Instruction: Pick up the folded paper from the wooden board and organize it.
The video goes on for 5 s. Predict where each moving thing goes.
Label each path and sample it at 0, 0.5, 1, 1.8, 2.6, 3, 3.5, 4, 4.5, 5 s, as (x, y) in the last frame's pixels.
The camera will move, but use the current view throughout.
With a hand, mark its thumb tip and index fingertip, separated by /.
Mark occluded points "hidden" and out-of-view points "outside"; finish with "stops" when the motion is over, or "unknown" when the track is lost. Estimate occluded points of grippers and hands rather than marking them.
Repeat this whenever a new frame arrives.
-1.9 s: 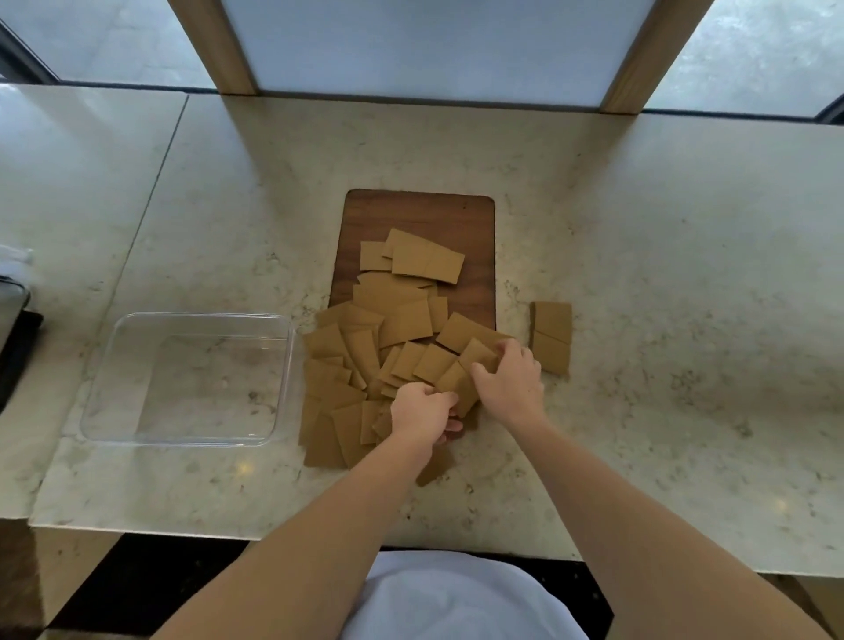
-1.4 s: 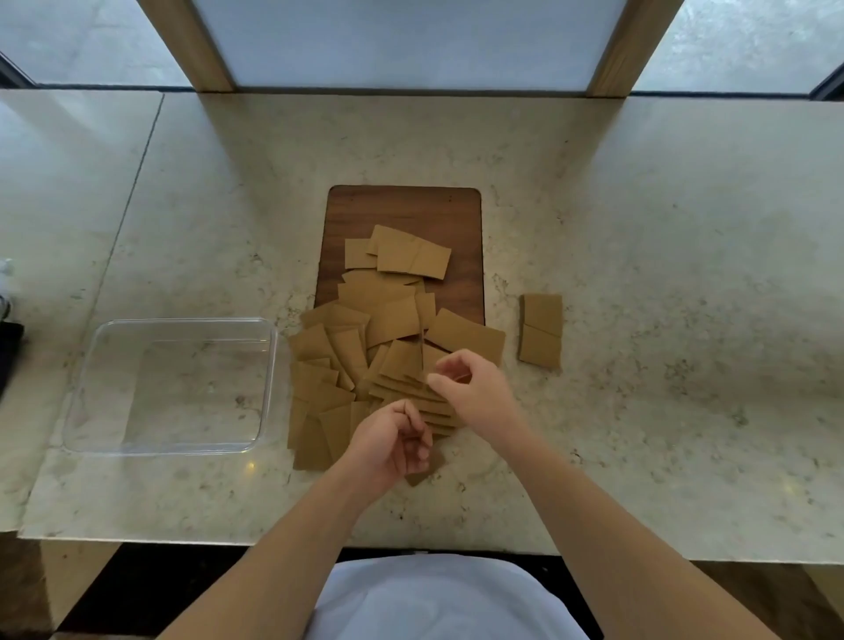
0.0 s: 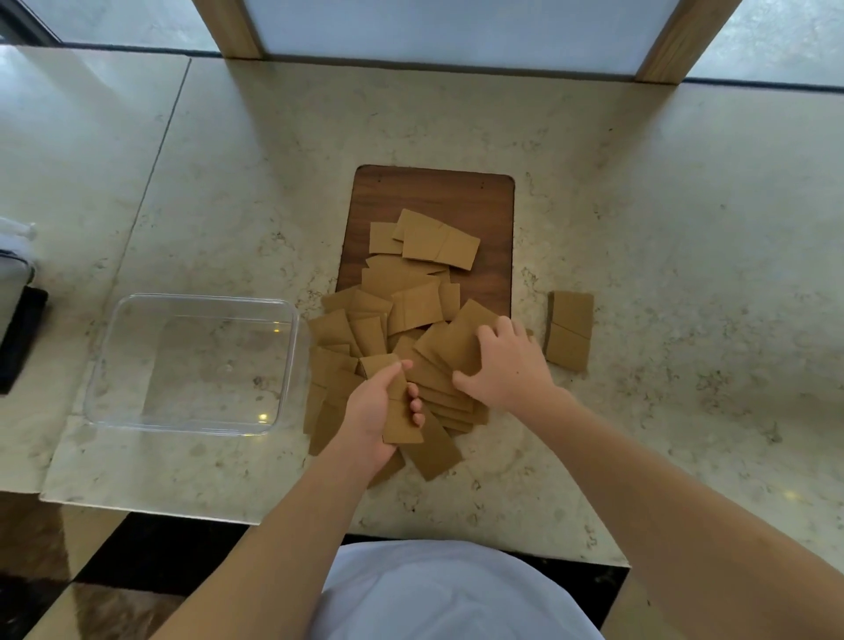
stack of folded brown paper sleeves: (397, 402) (422, 406) (419, 419) (432, 402) (398, 402) (402, 405) (427, 429) (420, 415) (452, 370) (427, 385)
folded brown paper sleeve: (397, 402) (422, 406) hidden hidden hidden hidden hidden hidden hidden hidden
folded brown paper sleeve: (463, 337) (494, 398) (447, 402) (487, 355) (398, 399) (402, 405) hidden hidden hidden hidden
folded brown paper sleeve: hidden (452, 352) (452, 352) hidden (446, 349) (444, 336) (460, 411) (496, 370) (452, 368) (426, 383)
left hand: (399, 369)/(413, 369) (435, 369)/(451, 378) (429, 373)/(461, 383) (415, 372)/(439, 357) (391, 347)/(413, 340) (408, 352)/(424, 351) (448, 380)/(448, 351) (429, 361)/(454, 371) (472, 371)/(485, 325) (442, 337)/(449, 342)
right hand: (452, 369)/(481, 342) (474, 393)/(466, 406) (429, 406)/(448, 385) (507, 369)/(501, 380) (442, 364)/(466, 328) (437, 346)/(452, 349) (457, 384)/(460, 406) (513, 314)/(504, 304) (486, 317)/(503, 297) (479, 318)/(487, 312)

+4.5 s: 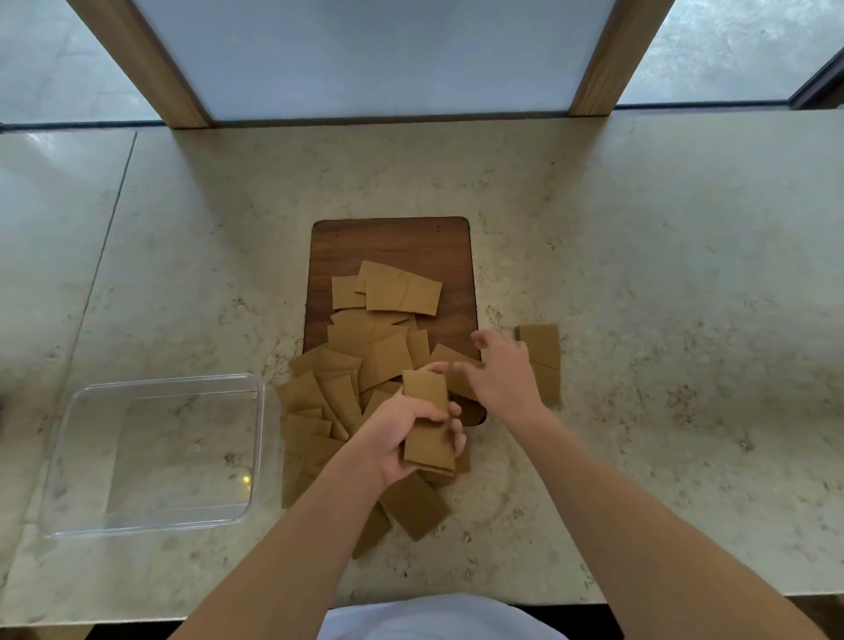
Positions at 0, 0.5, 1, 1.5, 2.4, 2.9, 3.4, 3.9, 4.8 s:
stack of folded brown paper sleeves: (427, 424) (404, 441) (416, 539) (351, 510) (408, 504) (396, 515) (380, 507) (380, 535) (345, 507)
folded brown paper sleeve: (427, 420) (404, 438) hidden hidden hidden hidden hidden hidden hidden
folded brown paper sleeve: (455, 368) (455, 384) (422, 531) (347, 510) hidden hidden hidden hidden hidden
folded brown paper sleeve: hidden hidden (389, 426) (403, 417) (447, 444) (414, 505) (382, 499) hidden hidden
folded brown paper sleeve: hidden hidden hidden hidden hidden (406, 421) (417, 416) (381, 483) (344, 502)
left hand: (447, 422)/(455, 373) (414, 391)/(422, 393) (442, 441)/(485, 481) (343, 435)/(368, 455) (427, 439)/(428, 436) (395, 436)/(441, 455) (379, 461)/(396, 432) (387, 440)/(423, 468) (363, 456)/(371, 434)
right hand: (456, 362)/(471, 338) (449, 366)/(456, 358) (397, 508)/(388, 430) (404, 433)/(432, 391) (437, 433)/(455, 440) (413, 449)/(403, 447) (408, 443)/(435, 394) (395, 518)/(391, 466) (422, 467)/(440, 415)

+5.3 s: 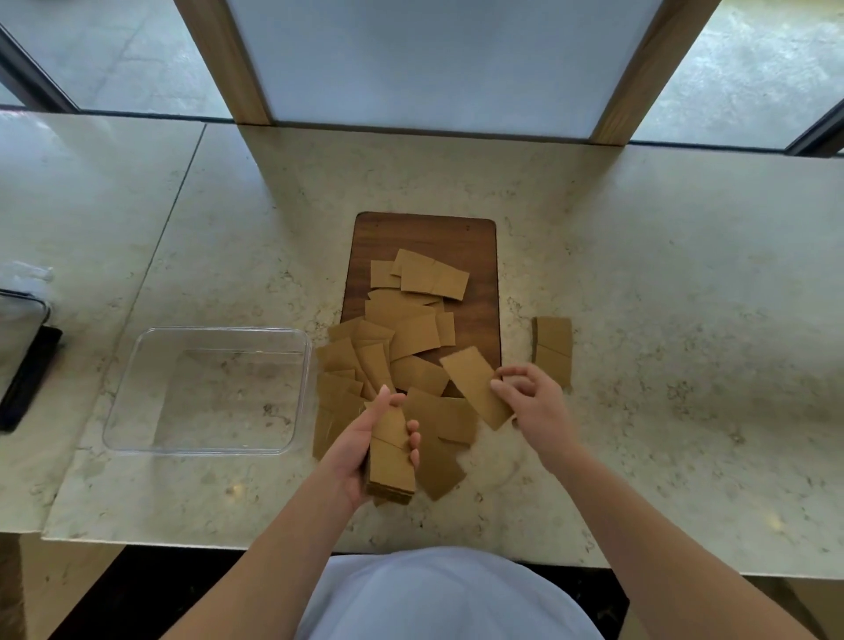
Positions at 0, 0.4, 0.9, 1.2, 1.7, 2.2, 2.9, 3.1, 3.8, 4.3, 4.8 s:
stack of folded brown paper sleeves: (389, 453) (420, 509) (359, 482) (361, 486) (399, 498) (400, 488) (372, 473) (369, 475) (386, 509) (379, 498) (371, 504)
folded brown paper sleeve: (477, 385) (436, 494) (359, 478) (361, 482) hidden hidden hidden hidden hidden hidden hidden
folded brown paper sleeve: (437, 467) (428, 468) (417, 469) (425, 468) (449, 444) (445, 416) (371, 467) (367, 469) hidden hidden hidden
folded brown paper sleeve: (448, 417) (448, 417) (448, 417) (448, 417) (448, 417) (448, 417) (413, 438) (413, 435) (436, 543) (355, 504) (355, 496)
folded brown paper sleeve: hidden hidden hidden hidden hidden hidden hidden hidden (422, 434) (414, 430) (443, 437)
left hand: (398, 393)/(411, 405) (457, 456)/(475, 468) (351, 416)/(365, 436) (380, 429)/(385, 440) (438, 454)/(434, 446) (403, 409)/(424, 442) (350, 403)/(377, 418) (359, 413)/(375, 424) (399, 425)/(435, 467) (379, 433)/(394, 446) (376, 457)/(417, 483)
right hand: (493, 379)/(497, 373) (428, 452)/(423, 447) (406, 461)/(434, 444) (417, 443)/(421, 452) (452, 410)/(444, 431) (440, 420)/(431, 411) (413, 453)/(433, 418) (419, 448)/(435, 422) (431, 521)/(432, 512) (419, 446)/(431, 411) (448, 426)/(443, 411)

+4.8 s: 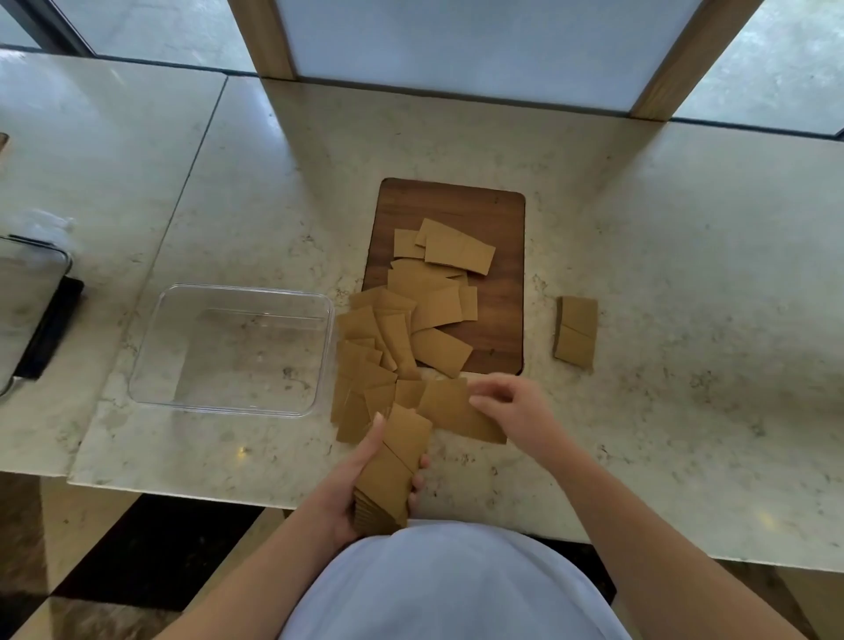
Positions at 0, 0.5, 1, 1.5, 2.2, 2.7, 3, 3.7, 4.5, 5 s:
stack of folded brown paper sleeves: (390, 468) (399, 494) (381, 446) (406, 440) (421, 477) (411, 450) (398, 436) (350, 455) (368, 465) (362, 420)
folded brown paper sleeve: (463, 409) (400, 483) (381, 442) (406, 437) hidden hidden hidden hidden hidden hidden
folded brown paper sleeve: (410, 393) (422, 399) (431, 403) (473, 402) (436, 471) (412, 450) (400, 426) hidden hidden hidden
folded brown paper sleeve: hidden hidden hidden hidden hidden hidden hidden (397, 430) (433, 366) (359, 400)
left hand: (398, 423)/(435, 452) (420, 453)/(452, 457) (399, 412)/(417, 399) (428, 401)/(449, 414) (437, 405)/(481, 429) (423, 390)/(458, 409) (417, 398)/(437, 401) (349, 406)/(364, 408) (376, 420)/(373, 412) (372, 400)/(372, 364)
right hand: (468, 398)/(464, 383) (391, 448)/(393, 402) (426, 415)/(441, 390) (478, 386)/(461, 392) (423, 458)/(432, 426) (396, 490)/(399, 381) (396, 365)/(426, 338) (367, 396)/(386, 371) (453, 362)/(454, 360) (405, 388)/(421, 414)

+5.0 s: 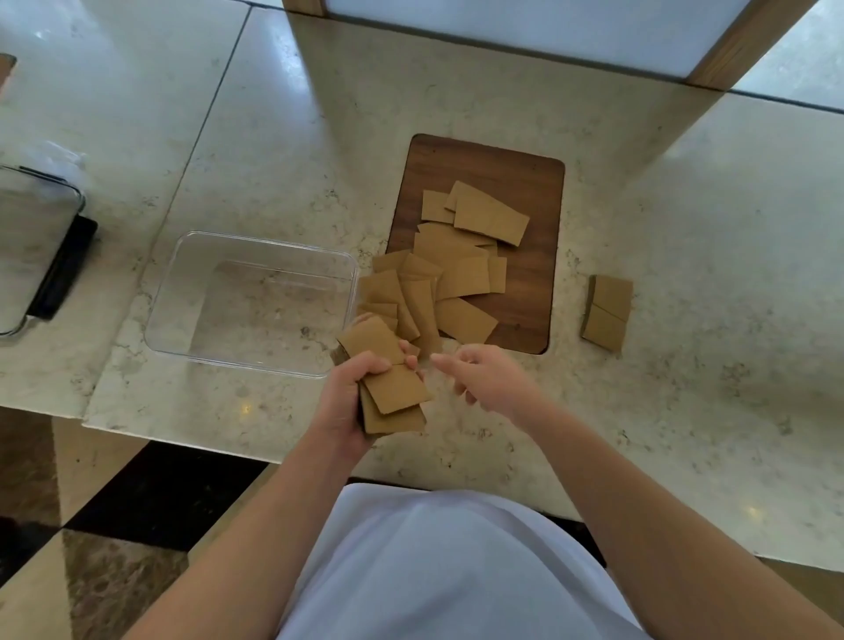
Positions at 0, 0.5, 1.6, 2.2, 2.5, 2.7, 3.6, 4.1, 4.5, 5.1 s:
stack of folded brown paper sleeves: (384, 385) (356, 420) (406, 386) (418, 387) (443, 400) (418, 420) (393, 417) (388, 415) (378, 419) (379, 427)
folded brown paper sleeve: (382, 366) (359, 415) hidden hidden hidden hidden hidden hidden hidden hidden
folded brown paper sleeve: (387, 360) (389, 365) (408, 375) (424, 376) hidden hidden hidden hidden hidden hidden
folded brown paper sleeve: (466, 321) (466, 321) (457, 315) (491, 349) (446, 390) (419, 410) hidden hidden hidden hidden
folded brown paper sleeve: hidden hidden hidden (372, 351) (372, 351) (372, 351) (415, 353) (387, 397) (380, 404) (382, 410)
folded brown paper sleeve: hidden hidden hidden hidden hidden hidden (368, 331) (368, 331) (365, 339) (361, 351)
left hand: (395, 366)/(398, 329) (360, 369)/(365, 359) (412, 367)/(410, 354) (431, 356)/(428, 357) (469, 364)/(460, 340) (430, 388)/(432, 357) (389, 373)/(391, 373) (387, 390)/(395, 388) (376, 394)/(380, 393) (381, 396)/(389, 395)
right hand: (429, 357)/(443, 385) (387, 365)/(408, 358) (448, 323)/(479, 300) (492, 334)/(489, 353) (449, 366)/(449, 394) (436, 366)/(459, 394) (437, 343)/(441, 349) (398, 323)/(408, 342) (378, 348)/(393, 352) (354, 341)/(376, 337)

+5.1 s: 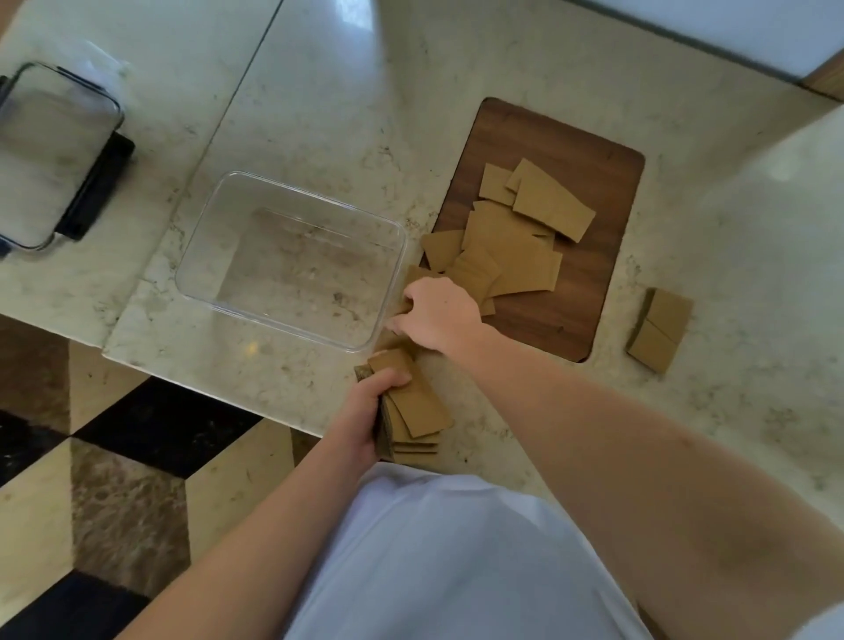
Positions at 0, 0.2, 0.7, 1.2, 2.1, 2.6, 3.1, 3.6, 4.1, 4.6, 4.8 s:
stack of folded brown paper sleeves: (404, 409) (414, 399) (410, 411) (406, 407) (453, 397) (486, 376) (557, 402) (568, 446) (640, 409) (694, 373) (705, 361)
folded brown paper sleeve: (400, 330) (444, 318) (411, 391) (405, 394) hidden hidden hidden hidden hidden hidden hidden
folded brown paper sleeve: hidden (422, 297) (422, 297) (413, 301) (485, 362) (504, 359) hidden hidden hidden hidden hidden
left hand: (411, 378)/(417, 376) (422, 359)/(422, 363) (418, 389)/(425, 380) (413, 388)/(418, 381) (464, 360)/(462, 350) (503, 346)/(493, 336) (584, 377)/(581, 371) (606, 417)/(607, 410) (693, 387)/(667, 379) (722, 348)/(698, 339) (734, 334)/(697, 330)
right hand: (391, 316)/(416, 316) (461, 297)/(476, 315) (430, 338)/(446, 370) (428, 296)/(437, 305) (466, 396)/(475, 398) (491, 333)/(506, 314) (547, 401)/(582, 315) (566, 465)/(578, 329) (625, 457)/(661, 329) (718, 341)/(689, 340) (728, 328)/(701, 329)

